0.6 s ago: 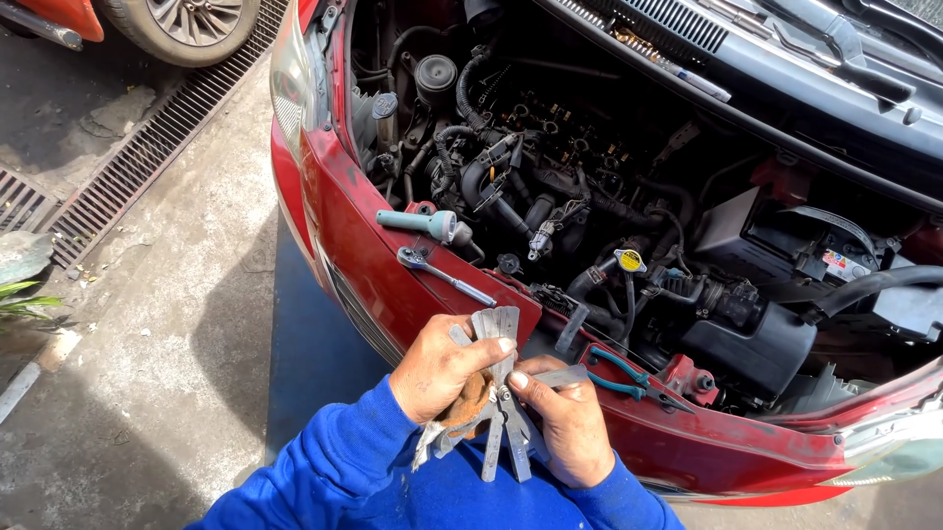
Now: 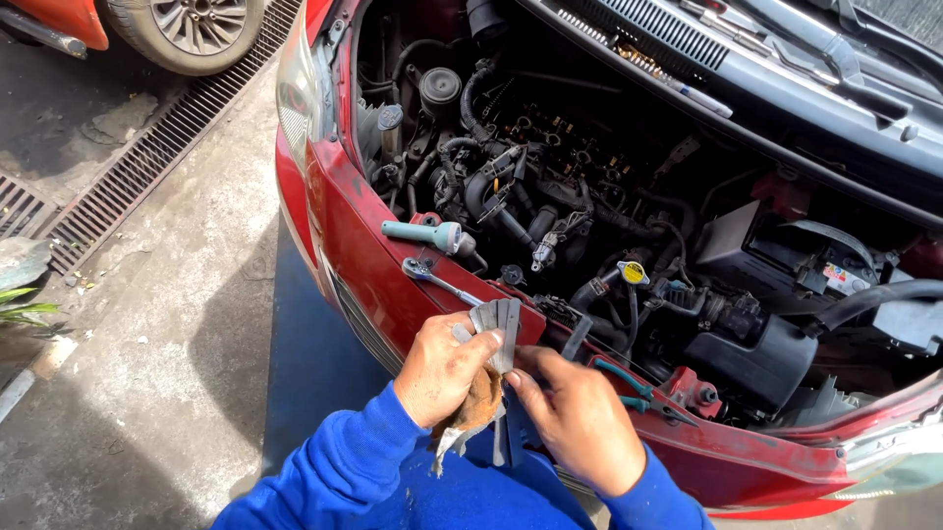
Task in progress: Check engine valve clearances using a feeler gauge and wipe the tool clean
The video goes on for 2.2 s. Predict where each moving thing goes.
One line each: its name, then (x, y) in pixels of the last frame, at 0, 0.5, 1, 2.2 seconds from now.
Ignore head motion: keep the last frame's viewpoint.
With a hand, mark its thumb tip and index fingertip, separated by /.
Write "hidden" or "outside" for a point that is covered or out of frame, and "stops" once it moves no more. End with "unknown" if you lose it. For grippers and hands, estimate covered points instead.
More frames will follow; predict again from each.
metal feeler gauge set: (500, 375) (507, 382) (512, 389) (556, 337)
dirty brown and white rag: (471, 409) (468, 404) (474, 408) (412, 398)
left hand: (496, 334)/(473, 358) (500, 333)/(481, 356) (512, 336)/(480, 358) (452, 329)/(450, 355)
right hand: (509, 382)/(511, 357) (517, 363)/(525, 368) (536, 332)/(514, 356) (563, 306)/(559, 312)

